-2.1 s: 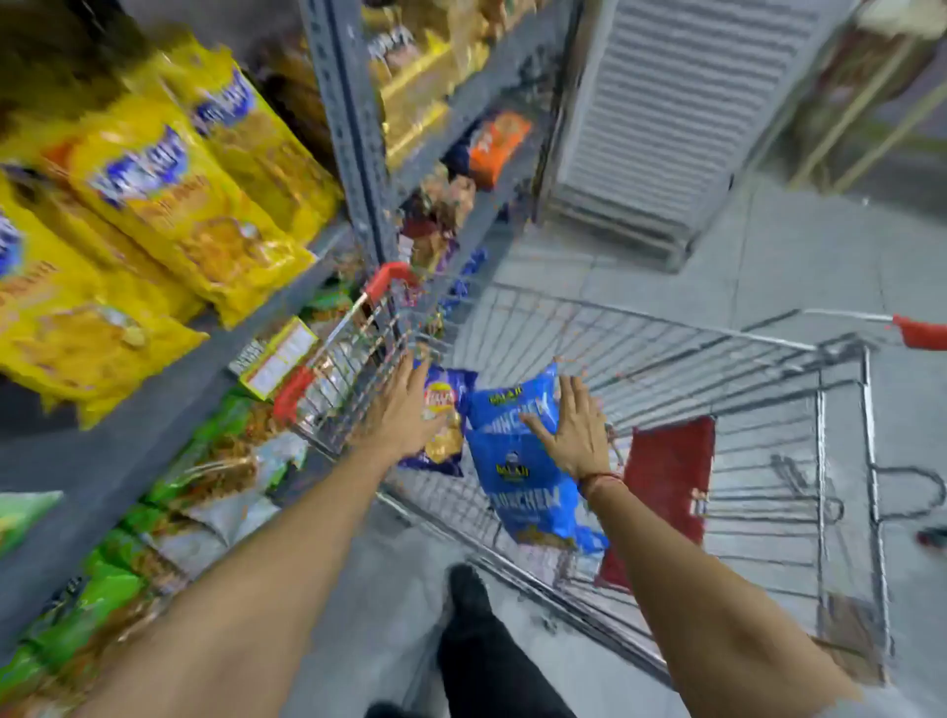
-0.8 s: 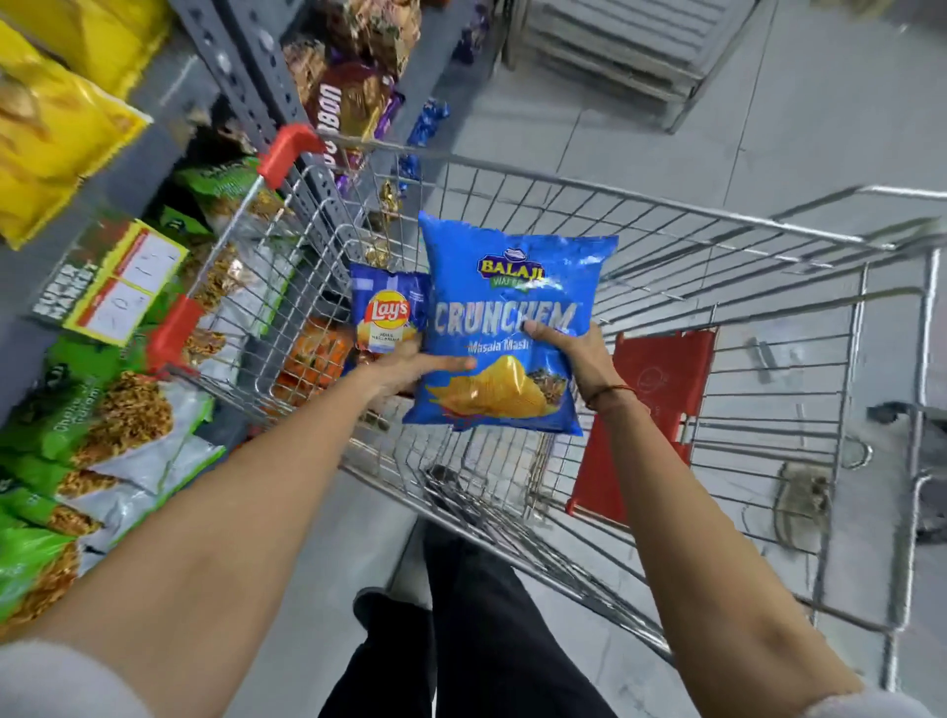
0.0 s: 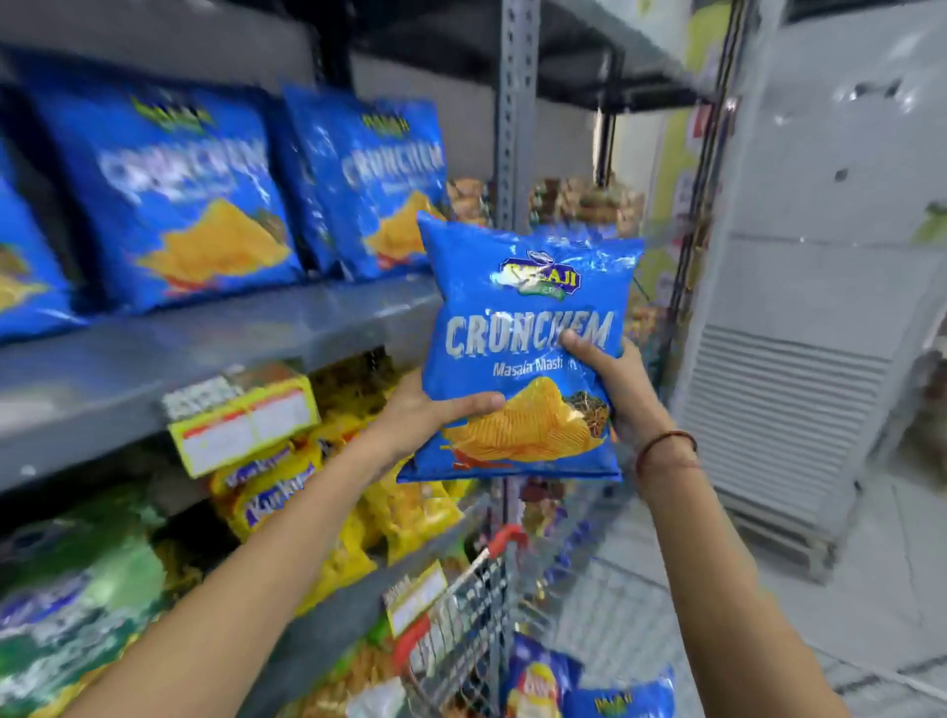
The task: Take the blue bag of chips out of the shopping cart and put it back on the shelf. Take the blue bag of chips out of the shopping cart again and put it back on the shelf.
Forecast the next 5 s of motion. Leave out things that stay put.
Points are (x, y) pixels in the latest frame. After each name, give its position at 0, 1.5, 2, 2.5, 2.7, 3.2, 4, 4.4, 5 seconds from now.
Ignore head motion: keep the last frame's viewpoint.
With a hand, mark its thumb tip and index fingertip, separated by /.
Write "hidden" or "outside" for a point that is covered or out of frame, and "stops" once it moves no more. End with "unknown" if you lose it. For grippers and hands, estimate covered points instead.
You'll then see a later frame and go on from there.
blue Balaji Crunchem chips bag: (525, 355) (221, 203) stops
blue Balaji Crunchem chips bag: (621, 702) (621, 702) (621, 702) (621, 702) (641, 717) outside (604, 583) (547, 408) (213, 184)
left hand: (498, 406)/(487, 375) (159, 202)/(69, 182) (499, 541)/(485, 514) (587, 716)/outside outside outside (573, 576)/(563, 563) (505, 396)/(498, 384) (83, 117)/(99, 124)
right hand: (557, 344)/(556, 329) (338, 170)/(364, 163) (575, 515)/(577, 510) outside outside outside (621, 586)/(631, 569) (578, 399)/(591, 373) (244, 151)/(282, 131)

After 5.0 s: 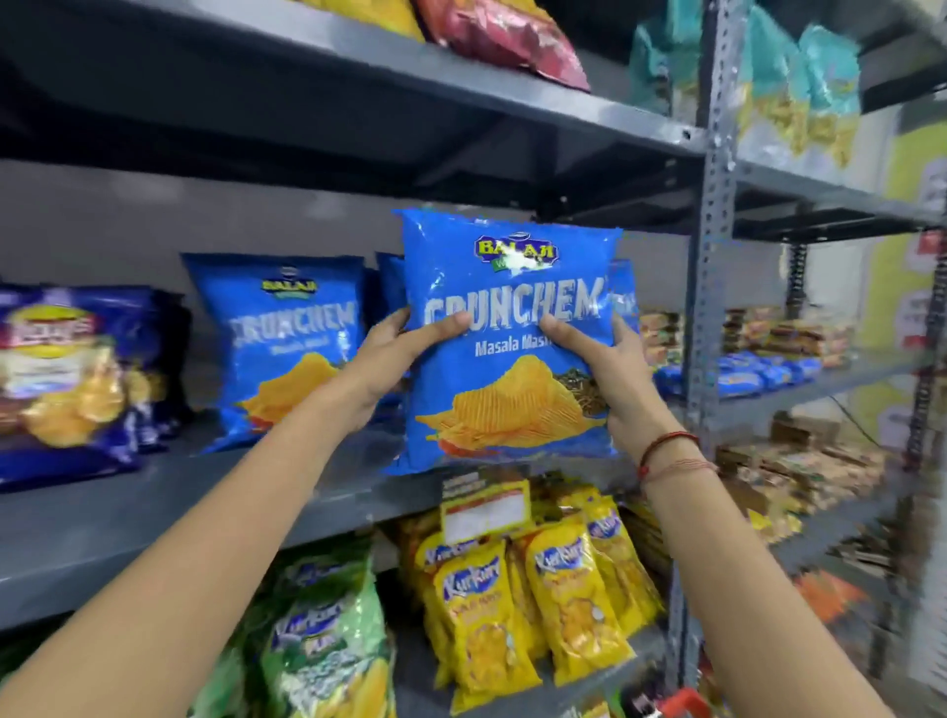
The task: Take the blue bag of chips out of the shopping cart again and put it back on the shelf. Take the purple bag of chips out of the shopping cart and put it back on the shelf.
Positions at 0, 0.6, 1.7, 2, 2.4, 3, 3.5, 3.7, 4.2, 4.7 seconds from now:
blue Balaji Crunchem chips bag: (507, 343) (316, 377) hidden hidden hidden hidden hidden hidden (324, 385) (324, 385)
purple Lay's chips bag: outside outside outside outside outside outside outside outside (660, 455) (267, 332)
left hand: (466, 316)/(456, 311) (275, 340)/(273, 352) outside outside outside outside outside outside (552, 565)/(517, 479) (179, 434)/(166, 361)
right hand: (539, 329)/(553, 310) (342, 334)/(395, 322) outside outside outside outside outside outside (647, 529)/(664, 514) (260, 415)/(287, 399)

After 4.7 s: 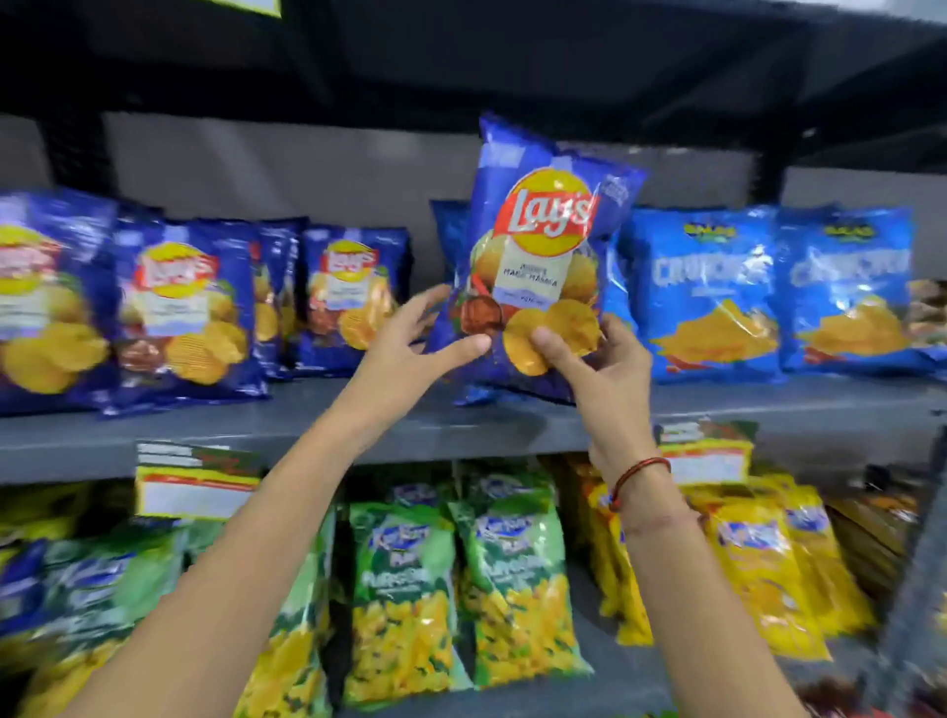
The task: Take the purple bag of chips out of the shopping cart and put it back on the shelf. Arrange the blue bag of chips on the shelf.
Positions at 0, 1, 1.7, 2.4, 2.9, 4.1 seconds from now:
blue Balaji Crunchem chips bag: (707, 293) (707, 293) (707, 293) (707, 293) (707, 293) (686, 293)
blue Balaji Crunchem chips bag: (616, 303) (616, 303) (616, 303) (616, 303) (547, 289) (541, 302)
purple Lay's chips bag: (539, 264) (350, 312) (345, 311) (336, 313) stops
left hand: (487, 340)/(458, 283) (324, 357)/(301, 330) (314, 365)/(285, 301) (497, 341)/(448, 282) (531, 368)/(482, 306) (683, 364)/(675, 316)
right hand: (534, 334)/(555, 323) (355, 296)/(381, 304) (360, 312)/(404, 295) (597, 303)/(640, 282) (572, 337)/(592, 312) (725, 304)/(756, 291)

